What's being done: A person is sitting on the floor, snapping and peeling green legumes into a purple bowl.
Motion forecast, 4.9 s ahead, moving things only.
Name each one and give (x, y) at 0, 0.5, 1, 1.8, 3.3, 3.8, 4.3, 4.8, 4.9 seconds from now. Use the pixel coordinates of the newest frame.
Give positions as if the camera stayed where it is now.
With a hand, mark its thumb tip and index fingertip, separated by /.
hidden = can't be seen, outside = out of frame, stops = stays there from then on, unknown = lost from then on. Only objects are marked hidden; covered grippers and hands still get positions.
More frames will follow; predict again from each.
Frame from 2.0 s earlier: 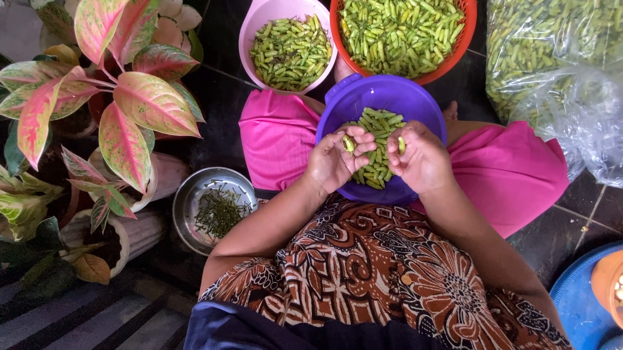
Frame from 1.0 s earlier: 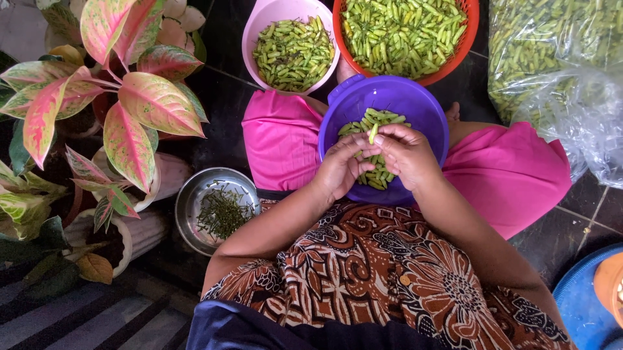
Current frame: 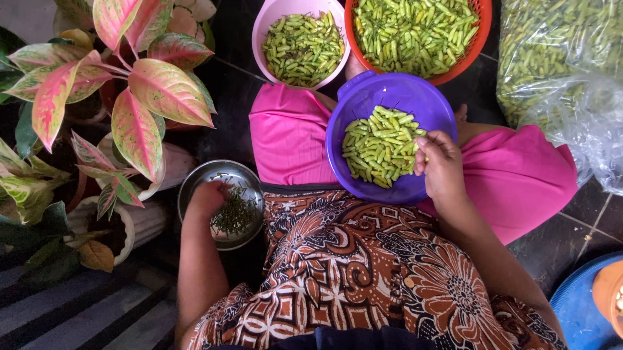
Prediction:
left hand: (222, 196)/(232, 192) (245, 162)/(258, 125) (370, 159)/(383, 111) (291, 146)/(295, 147) (317, 27)/(324, 3) (303, 17)/outside (324, 30)/(319, 29) (328, 37)/(311, 32) (321, 30)/(314, 28)
right hand: (419, 140)/(418, 139) (401, 147)/(395, 149) (365, 160)/(366, 158) (389, 161)/(386, 139) (495, 169)/(500, 166) stops

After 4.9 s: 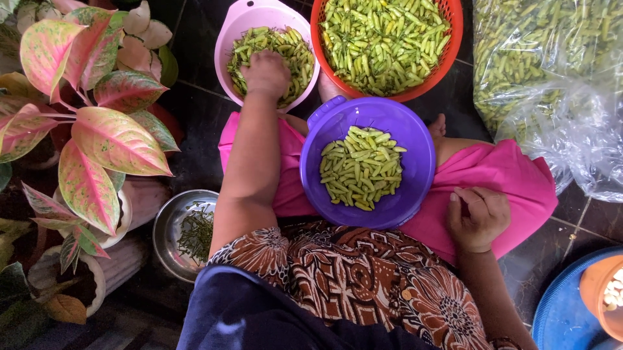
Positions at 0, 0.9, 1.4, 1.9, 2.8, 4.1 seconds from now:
purple plastic bowl: (368, 163) (368, 163) (368, 163) (368, 163) (368, 163) (393, 166)
small green pod: hidden (347, 179) (370, 174) hidden hidden hidden
small green pod: hidden hidden (341, 176) (359, 190) hidden hidden
left hand: (281, 68)/(275, 66) (345, 177)/(354, 178) (351, 182)/(356, 166) (353, 181)/(354, 172) (229, 193)/(225, 176) (222, 167)/(225, 159)
right hand: (455, 193)/(458, 190) (347, 181)/(347, 173) (379, 163)/(368, 161) (357, 178)/(354, 182) (366, 177)/(362, 160) (456, 162)/(453, 136)

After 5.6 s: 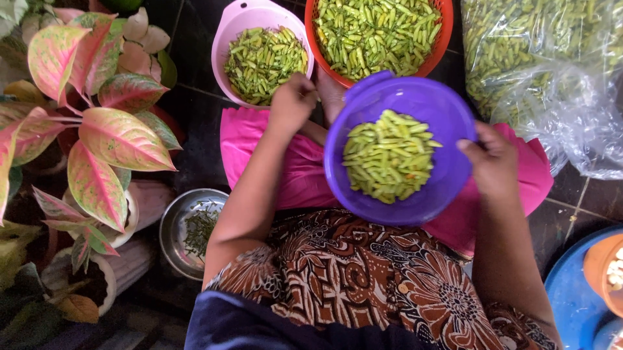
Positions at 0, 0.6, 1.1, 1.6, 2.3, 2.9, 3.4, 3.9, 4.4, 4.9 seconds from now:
purple plastic bowl: (400, 151) (363, 150) stops
left hand: (311, 97)/(312, 94) (366, 164)/(364, 162) (237, 169)/(239, 160) (220, 142)/(221, 137) (272, 92)/(271, 94) (275, 86)/(274, 87) (272, 78)/(275, 75) (294, 63)/(289, 41) (291, 56)/(293, 31) (292, 53)/(300, 44)
right hand: (463, 146)/(467, 123) (369, 181)/(369, 172) (392, 175)/(395, 152) (440, 173)/(441, 168) (256, 349)/(239, 340) outside/(383, 338) (404, 233)/(389, 225) (459, 181)/(443, 178) (469, 175)/(448, 172) (466, 171)/(448, 169)

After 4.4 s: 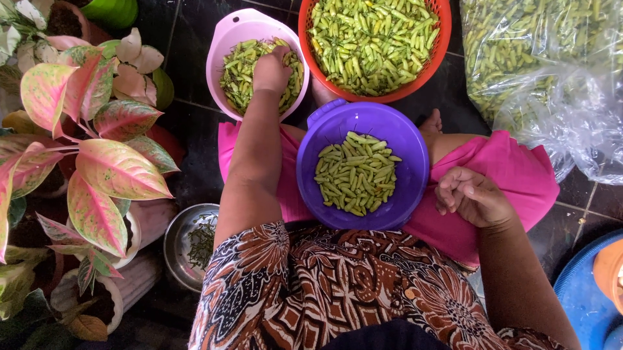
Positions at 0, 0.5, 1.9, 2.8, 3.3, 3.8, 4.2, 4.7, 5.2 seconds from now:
small green pod: hidden hidden (348, 179) (377, 205) (379, 199) (381, 186) hidden hidden hidden
left hand: (284, 72)/(285, 48) (285, 69)/(292, 60) (342, 166)/(342, 167) (346, 172)/(345, 174) (336, 166)/(337, 167) (318, 163)/(319, 164) (203, 239)/(200, 238) (215, 212)/(215, 200) (358, 207)/(355, 203)
right hand: (466, 187)/(446, 184) (463, 183)/(445, 181) (354, 174)/(352, 166) (368, 176)/(358, 189) (371, 184)/(359, 179) (371, 166)/(372, 163) (382, 178)/(379, 174) (365, 164)/(371, 162) (349, 194)/(352, 187)

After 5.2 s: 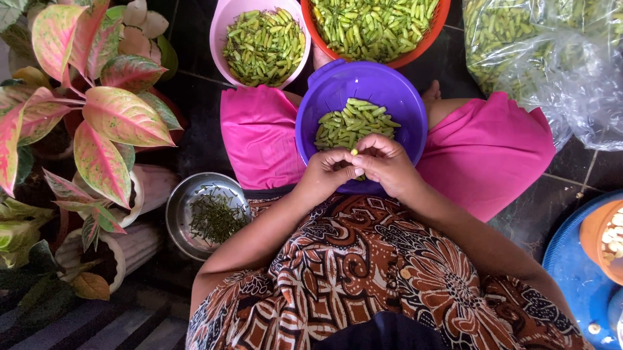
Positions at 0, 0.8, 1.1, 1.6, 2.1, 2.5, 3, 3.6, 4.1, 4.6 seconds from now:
small yellow-green pod: hidden hidden hidden hidden hidden hidden hidden hidden (283, 82) (303, 106)
left hand: (363, 168)/(360, 164) (201, 203)/(204, 204) (246, 131)/(242, 117) (289, 66)/(261, 14) (258, 11)/outside (297, 58)/(300, 29) (263, 32)/(266, 28) (283, 47)/(286, 44) (274, 51)/(280, 46) (354, 141)/(355, 136)
right hand: (354, 157)/(358, 150) (420, 141)/(422, 120) (457, 140)/(459, 132) (458, 142)/(460, 136) (460, 138)/(461, 134) (462, 140)/(464, 136) (460, 140)/(462, 136) (463, 139)/(464, 135) (445, 144)/(444, 135) (354, 134)/(352, 122)

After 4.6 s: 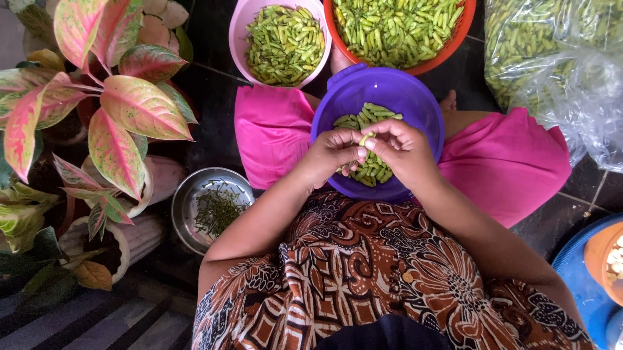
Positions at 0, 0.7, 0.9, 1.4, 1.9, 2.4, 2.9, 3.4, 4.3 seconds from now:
small green pod: (366, 141) (388, 152) hidden hidden hidden hidden hidden hidden hidden
small yellow-green pod: (317, 112) (343, 149) (343, 148) (361, 144) (360, 145) (385, 143) (401, 142) hidden hidden
left hand: (366, 150)/(367, 144) (336, 120)/(345, 131) (328, 119)/(338, 130) (334, 120)/(341, 128) (346, 128)/(352, 132) (362, 137)/(363, 137) (311, 143)/(313, 137) (233, 168)/(228, 160) (304, 66)/(295, 54)
right hand: (368, 143)/(366, 131) (391, 138)/(386, 133) (362, 153)/(361, 145) (361, 154)/(369, 148) (360, 155)/(365, 155) (371, 140)/(371, 150) (404, 127)/(392, 129) (384, 153)/(376, 136) (442, 156)/(443, 152)

